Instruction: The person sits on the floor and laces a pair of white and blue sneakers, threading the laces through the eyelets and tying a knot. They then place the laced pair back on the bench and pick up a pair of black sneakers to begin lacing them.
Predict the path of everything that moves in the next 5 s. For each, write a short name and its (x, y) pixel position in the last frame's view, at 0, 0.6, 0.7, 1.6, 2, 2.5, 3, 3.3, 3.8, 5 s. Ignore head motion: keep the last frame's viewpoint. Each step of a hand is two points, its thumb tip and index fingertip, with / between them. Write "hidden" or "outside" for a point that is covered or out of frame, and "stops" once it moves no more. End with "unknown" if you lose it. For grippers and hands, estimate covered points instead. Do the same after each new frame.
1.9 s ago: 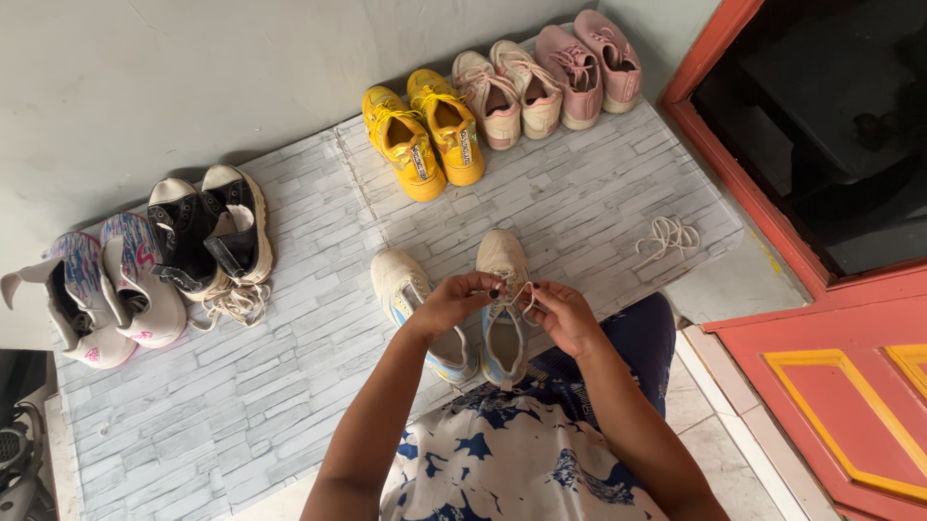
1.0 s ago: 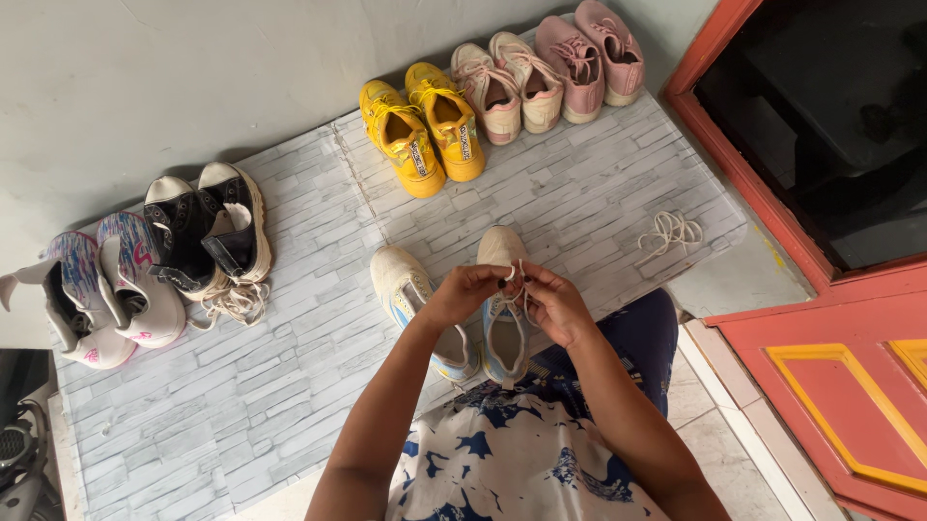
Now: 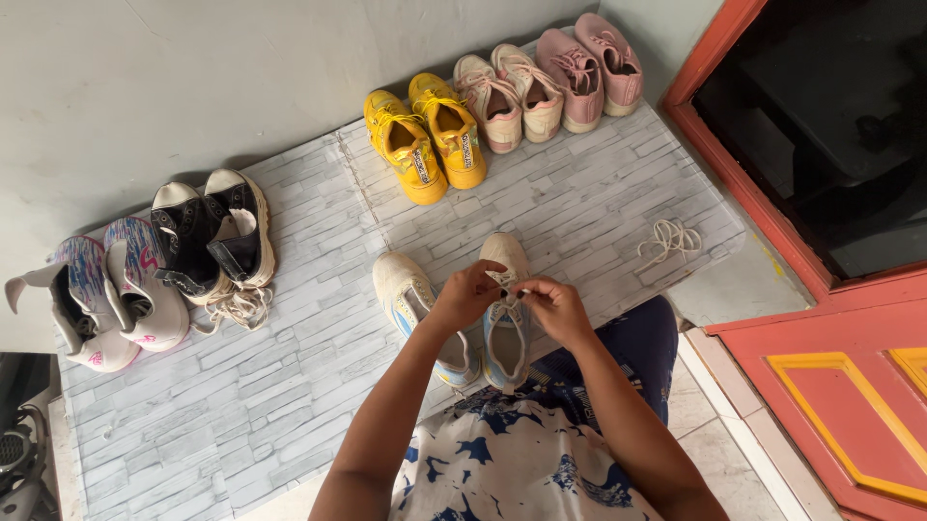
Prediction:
white and blue sneaker: (504, 313) (505, 316) (505, 317) (503, 310) (502, 314) (503, 305) (540, 243) (552, 223) (552, 214) (552, 214)
white and blue sneaker: (416, 313) (416, 313) (416, 313) (416, 313) (416, 313) (416, 313) (416, 313) (416, 313) (416, 313) (480, 366)
white shoelace: (671, 242) (671, 242) (671, 242) (671, 242) (671, 242) (671, 242) (671, 242) (671, 242) (677, 234) (542, 300)
left hand: (502, 293)/(502, 269) (500, 295)/(511, 281) (500, 292)/(510, 284) (474, 273)/(478, 274) (463, 278)/(465, 279) (495, 324)/(486, 278) (533, 261)/(520, 227) (544, 235)/(531, 202) (539, 247)/(522, 205) (490, 394)/(472, 337)
right hand: (521, 297)/(511, 291) (517, 296)/(521, 290) (517, 296)/(520, 289) (545, 316)/(543, 320) (545, 323)/(546, 327) (516, 345)/(531, 303) (561, 271)/(565, 235) (595, 248)/(591, 228) (648, 267)/(642, 261) (511, 337)/(506, 330)

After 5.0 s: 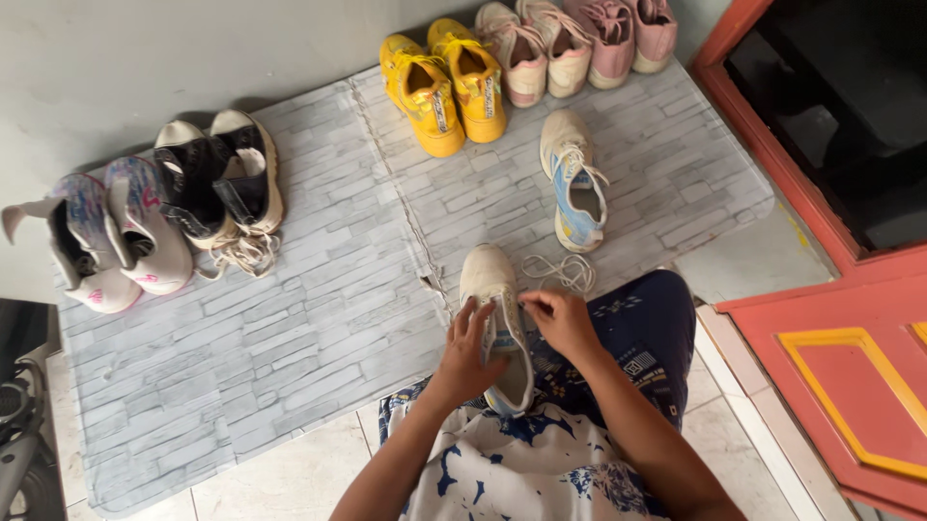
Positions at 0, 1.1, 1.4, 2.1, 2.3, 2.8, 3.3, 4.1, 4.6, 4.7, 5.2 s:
white shoelace: (562, 271) (574, 274) (576, 271) (573, 274) (561, 272) (517, 271) (517, 279) stops
left hand: (503, 360)/(488, 303) (506, 307)/(500, 301) (509, 308)/(503, 300) (488, 297)/(482, 295) (487, 292)/(478, 285) (497, 322)/(479, 287) (482, 316)/(478, 290) (486, 317)/(482, 294) (488, 317)/(481, 292) (483, 306)/(481, 290) (475, 299)/(478, 290)
right hand: (528, 306)/(523, 298) (532, 290)/(519, 282) (530, 289)/(519, 283) (510, 299)/(502, 288) (503, 288)/(500, 281) (512, 283)/(510, 278) (500, 306)/(502, 300) (491, 305)/(496, 302) (492, 303)/(492, 294) stops

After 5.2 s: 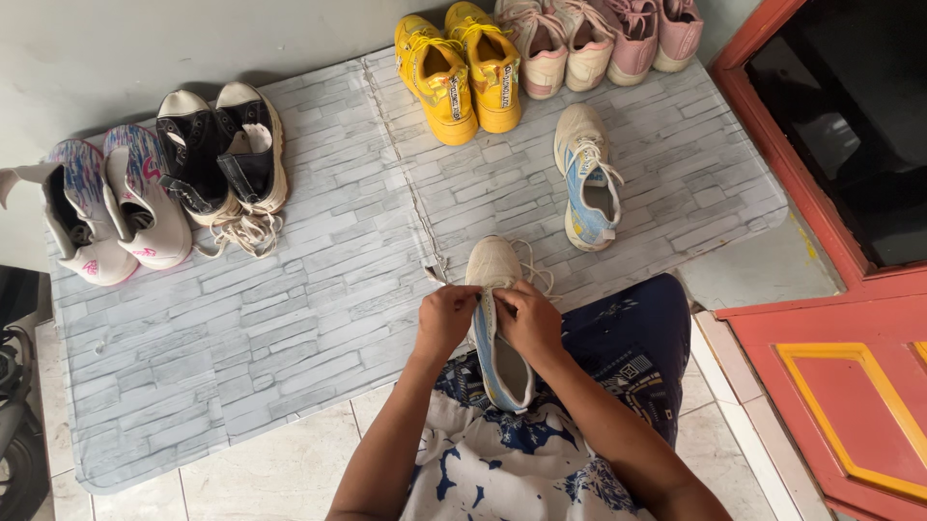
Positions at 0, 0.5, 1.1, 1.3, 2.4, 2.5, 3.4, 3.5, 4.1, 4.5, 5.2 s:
white shoelace: (524, 275) (523, 275) (519, 286) (521, 285) (597, 247) (596, 246) (525, 285) (529, 285) (537, 296) (531, 282) (523, 288)
left hand: (475, 296)/(477, 287) (475, 289)/(474, 285) (397, 242)/(395, 244) (398, 241)/(396, 243) (498, 273)/(497, 266) (507, 274)/(506, 268) (494, 261)/(496, 255) (493, 258)/(495, 252) (518, 284)/(520, 276) stops
right hand: (493, 301)/(494, 292) (492, 306)/(491, 294) (572, 288)/(564, 277) (553, 306)/(552, 281) (703, 203)/(698, 199) (691, 202)/(687, 196) (562, 311)/(561, 310) (564, 312)/(561, 310) (558, 252)/(545, 255) (553, 254)/(545, 251) (532, 289)/(531, 278)

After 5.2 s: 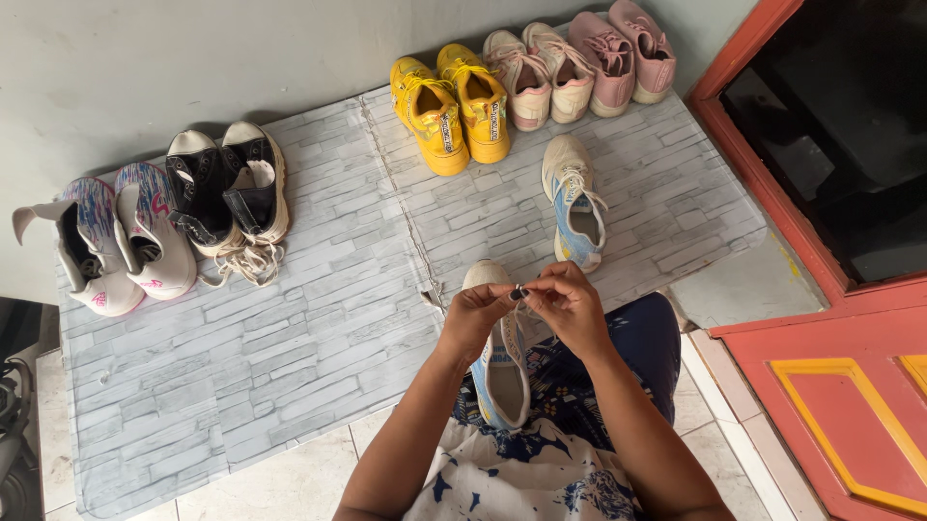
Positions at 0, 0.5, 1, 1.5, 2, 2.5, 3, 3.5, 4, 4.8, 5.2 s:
white and blue sneaker: (498, 347) (498, 347) (498, 347) (498, 335) (500, 333) (492, 319) (482, 307) (482, 307) (489, 311) stops
white shoelace: (519, 298) (518, 304) (523, 292) (552, 300) (599, 331) (592, 240) (576, 280) (552, 280) (525, 273) stops
left hand: (513, 295)/(519, 293) (516, 304)/(521, 300) (514, 319)/(516, 271) (498, 318)/(496, 293) (507, 322)/(506, 284) (504, 286)/(503, 268) (550, 346)/(548, 350) (551, 349)/(542, 334) (491, 324)/(469, 293) (481, 320)/(475, 290) (472, 298)/(472, 292)
right hand: (526, 298)/(526, 288) (529, 304)/(524, 294) (541, 278)/(539, 271) (643, 322)/(635, 325) (748, 394)/(741, 385) (716, 195)/(709, 193) (615, 170)/(612, 169) (561, 201)/(558, 193) (493, 292)/(501, 277) (487, 290)/(504, 288) (489, 293)/(506, 296)

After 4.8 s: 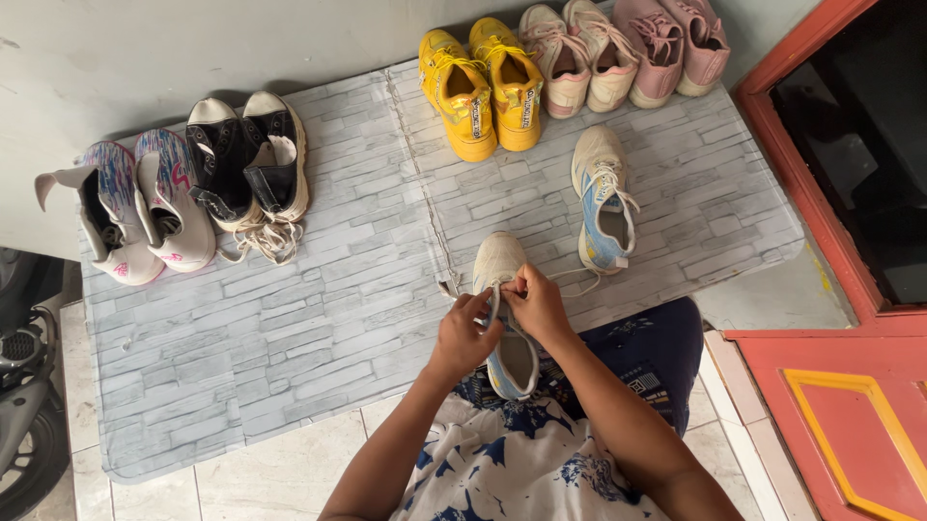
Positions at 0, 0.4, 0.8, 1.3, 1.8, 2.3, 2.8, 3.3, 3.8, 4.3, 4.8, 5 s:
white shoelace: (547, 282) (546, 280) (545, 281) (484, 290) (485, 291) (466, 288) (456, 286) (502, 284) (516, 257) (522, 269) (499, 256) (501, 263)
left hand: (495, 321)/(490, 289) (487, 297)/(487, 290) (488, 295)/(481, 296) (444, 274)/(447, 267) (470, 287)/(471, 276) (428, 284)/(428, 286) (482, 294)/(482, 291) (462, 283)/(469, 259) (484, 257)/(485, 255) (521, 280)/(526, 260) (469, 256)/(465, 240) (499, 272)/(503, 237)
right hand: (503, 289)/(521, 288) (504, 291)/(522, 297) (500, 296)/(519, 300) (515, 291)/(522, 290) (527, 300)/(525, 292) (536, 302)/(542, 297) (532, 298)/(533, 292) (544, 286)/(544, 276) (560, 263)/(556, 254) (540, 268)/(545, 262) (545, 267)/(543, 261) (531, 268)/(539, 265)

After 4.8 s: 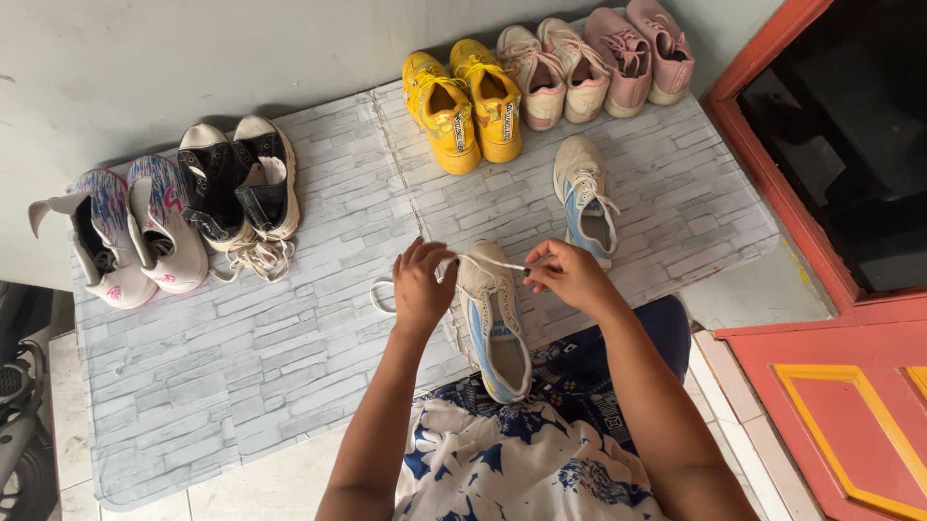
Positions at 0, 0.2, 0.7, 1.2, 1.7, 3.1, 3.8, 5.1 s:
white shoelace: (485, 262) (488, 268) (467, 270) (453, 275) (454, 280) (480, 287) (479, 292) (448, 294)
left hand: (457, 263)/(452, 248) (486, 277)/(488, 242) (487, 275)/(484, 267) (491, 291)/(491, 281) (496, 301)/(494, 294) (469, 307)/(470, 297) (471, 306)/(470, 296) (480, 323)/(476, 306)
right hand: (530, 270)/(529, 265) (517, 272)/(525, 269) (506, 277)/(515, 268) (509, 314)/(510, 292) (529, 307)/(513, 297) (519, 295)/(516, 284) (536, 296)/(534, 280) (503, 298)/(496, 291)

